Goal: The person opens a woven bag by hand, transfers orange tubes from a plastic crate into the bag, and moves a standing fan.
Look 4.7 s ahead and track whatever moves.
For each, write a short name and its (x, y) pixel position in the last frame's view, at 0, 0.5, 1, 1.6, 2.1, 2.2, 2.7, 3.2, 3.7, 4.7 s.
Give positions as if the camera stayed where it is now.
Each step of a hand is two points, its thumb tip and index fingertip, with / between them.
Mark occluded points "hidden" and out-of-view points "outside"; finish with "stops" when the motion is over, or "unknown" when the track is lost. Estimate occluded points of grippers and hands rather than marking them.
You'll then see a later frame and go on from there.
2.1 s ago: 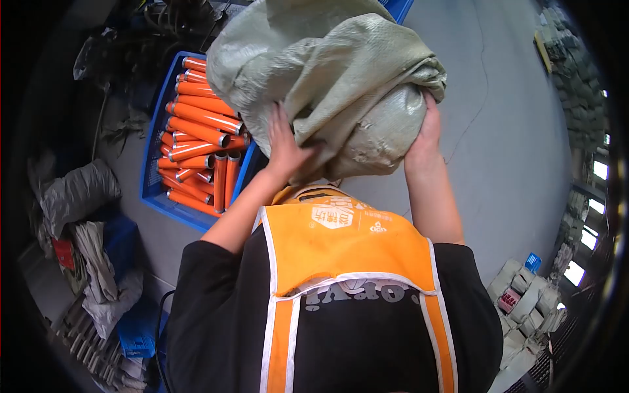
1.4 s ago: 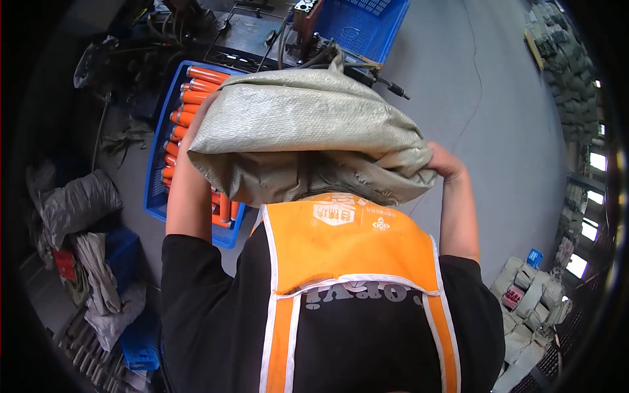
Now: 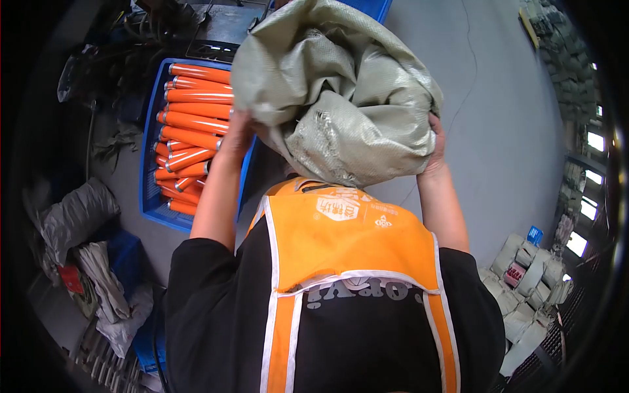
gray-green woven bag: (336, 93) (341, 130) (332, 107) (323, 122) (311, 134) (307, 138) (302, 143) (308, 135) (316, 137) (309, 142)
left hand: (248, 108)/(258, 93) (238, 101)/(258, 96) (274, 132)/(275, 129) (292, 119)/(288, 120) (288, 130)/(286, 131) (283, 130)/(281, 133) (314, 139)/(316, 136) (289, 137)/(287, 132) (299, 156)/(295, 150) (299, 144)/(294, 145)
right hand: (427, 113)/(399, 101) (439, 140)/(425, 132) (393, 114)/(391, 108) (372, 124)/(375, 121) (315, 133)/(314, 132) (311, 145)/(310, 144) (300, 163)/(298, 159) (338, 136)/(343, 128) (317, 132)/(320, 129) (330, 146)/(333, 141)

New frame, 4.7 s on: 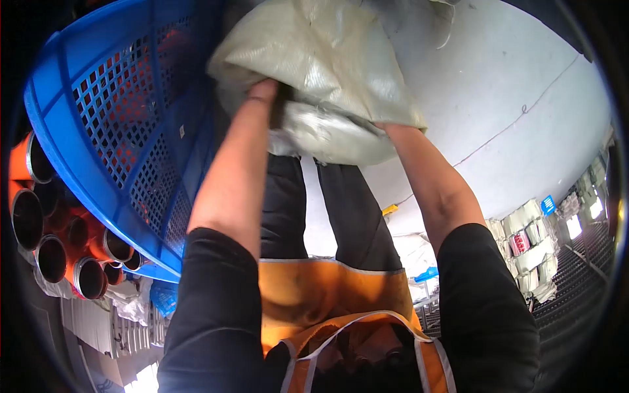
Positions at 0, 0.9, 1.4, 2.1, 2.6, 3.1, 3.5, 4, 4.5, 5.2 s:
gray-green woven bag: (319, 81) (313, 83) (323, 75) (316, 103) (308, 92) (320, 85) (298, 87) (303, 82) (325, 70) (261, 170)
left hand: (295, 85)/(286, 81) (306, 123)/(307, 114) (271, 56)/(257, 44) (258, 61)/(253, 48) (263, 44)/(272, 39) (271, 58)/(277, 54) (318, 122)/(306, 108) (285, 41)/(288, 40) (321, 110)/(314, 90) (78, 321)/(71, 301)
right hand: (367, 99)/(375, 85) (332, 68)/(339, 51) (371, 80)/(378, 58) unknown

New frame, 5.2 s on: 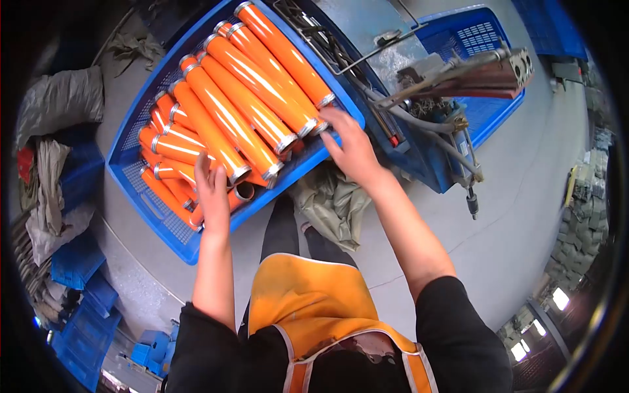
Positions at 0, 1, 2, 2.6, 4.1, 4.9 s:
bunch of orange tubes: (246, 103) (233, 101) (235, 97) (244, 97) (319, 183) (338, 196)
left hand: (222, 168)/(206, 154) (222, 118)/(221, 114) (209, 116)/(227, 120) (206, 100)/(228, 106) (286, 260)/(287, 225) (329, 212)/(325, 207)
right hand: (324, 136)/(325, 115) (254, 102)/(275, 66) (245, 80)/(262, 78) (260, 70)/(256, 80) (363, 249)/(365, 187) (343, 198)/(346, 184)

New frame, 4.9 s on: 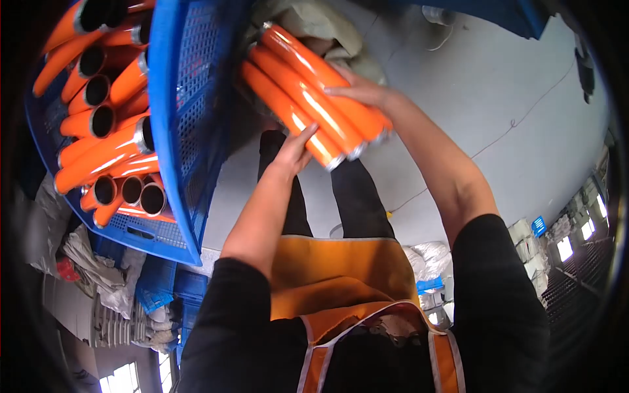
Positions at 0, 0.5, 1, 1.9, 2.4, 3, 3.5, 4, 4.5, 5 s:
gray-green woven bag: (319, 44) (319, 44) (328, 76) (348, 85) (301, 137) stops
bunch of orange tubes: (314, 96) (315, 79) (326, 106) stops
bunch of orange tubes: (103, 157) (103, 157) (103, 157) (103, 157) (103, 157) (96, 151) (87, 130) (78, 143) (97, 137) (100, 131)
left hand: (318, 127)/(314, 116) (310, 104)/(296, 95) (252, 96)/(246, 91) (238, 115)/(241, 105) (105, 239)/(106, 226) (91, 197)/(101, 205) (76, 178)/(83, 179) (48, 190)/(54, 178) (65, 176)/(75, 167) (68, 167)/(85, 170)
right hand: (329, 95)/(329, 66) (358, 96)/(363, 71) (408, 90)/(409, 90) (477, 102)/(475, 106) (82, 136)/(53, 109) (72, 132)/(61, 82) (49, 144)/(72, 82) (72, 150)/(64, 103) (71, 152)/(77, 102) (76, 159)/(82, 107)

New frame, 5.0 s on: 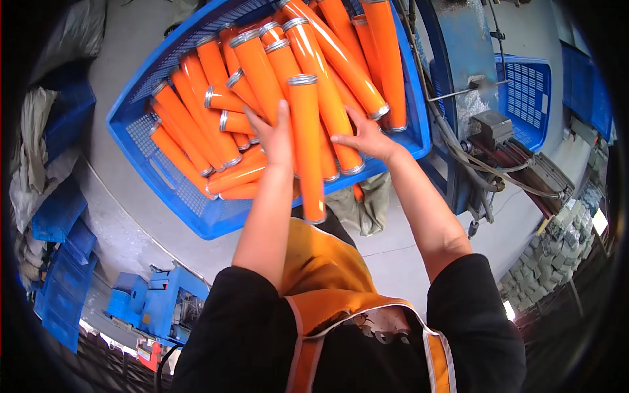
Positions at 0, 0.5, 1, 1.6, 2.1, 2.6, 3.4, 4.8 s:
gray-green woven bag: (360, 204) (360, 204) (360, 204) (360, 204) (360, 204) (360, 204) (360, 204) (372, 174)
bunch of orange tubes: (303, 113) (297, 111) (304, 111) (334, 151) (389, 253) (363, 208) (369, 178) (374, 186)
left hand: (287, 109)/(254, 108) (286, 124)/(265, 119) (286, 128)/(291, 117) (286, 174)/(293, 161) (377, 262)/(376, 257) (356, 209)/(357, 211) (361, 179)/(351, 175) (302, 149)/(299, 143)
right hand: (331, 138)/(338, 106) (323, 132)/(329, 102) (327, 128)/(327, 87) (382, 219)/(396, 150) (401, 272)/(401, 252) (377, 213)/(371, 201) (378, 186)/(384, 173) (399, 215)/(401, 211)

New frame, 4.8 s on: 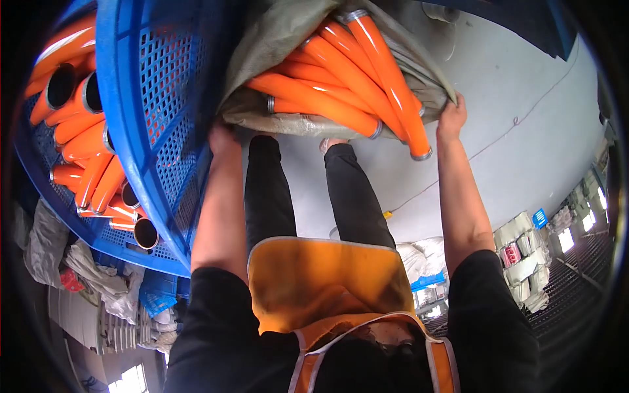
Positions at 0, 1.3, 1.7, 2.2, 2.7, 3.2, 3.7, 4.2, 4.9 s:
gray-green woven bag: (334, 69) (326, 77) (347, 90) (351, 85) (364, 59) (232, 176) stops
bunch of orange tubes: (77, 120) (77, 120) (77, 120) (77, 120) (77, 120) (77, 130) (90, 112) (85, 119) (41, 210)
left hand: (225, 117)/(222, 112) (204, 105)/(207, 96) (203, 110)/(219, 93) (208, 58)/(220, 47) (183, 228)/(173, 195) (97, 183)/(114, 173) (61, 167)/(77, 154) (55, 183)/(75, 152) unknown
right hand: (452, 102)/(452, 94) (434, 100)/(430, 93) (474, 124)/(467, 119) (468, 129)/(466, 111) (491, 102)/(483, 102) unknown

